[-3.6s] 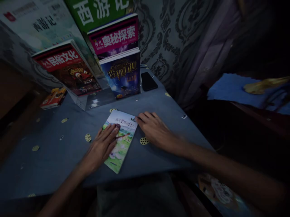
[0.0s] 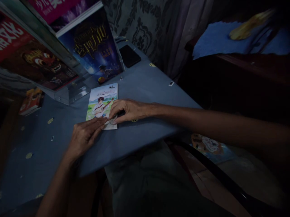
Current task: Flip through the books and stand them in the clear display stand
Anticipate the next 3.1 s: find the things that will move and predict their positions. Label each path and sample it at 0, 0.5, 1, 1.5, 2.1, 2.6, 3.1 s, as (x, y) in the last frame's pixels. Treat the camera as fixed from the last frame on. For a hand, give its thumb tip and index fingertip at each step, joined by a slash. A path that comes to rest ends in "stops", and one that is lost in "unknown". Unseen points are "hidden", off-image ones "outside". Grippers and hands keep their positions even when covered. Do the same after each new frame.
left hand: (104, 127)/(109, 123) (104, 127)/(110, 123) (103, 127)/(109, 123) (103, 127)/(109, 122) (105, 135)/(112, 126) (97, 114)/(100, 107) (93, 97)/(97, 92)
right hand: (112, 123)/(108, 123) (111, 122)/(108, 122) (111, 122)/(108, 123) (113, 121)/(108, 123) (120, 129)/(114, 130) (123, 131)/(113, 131) (111, 118)/(106, 118)

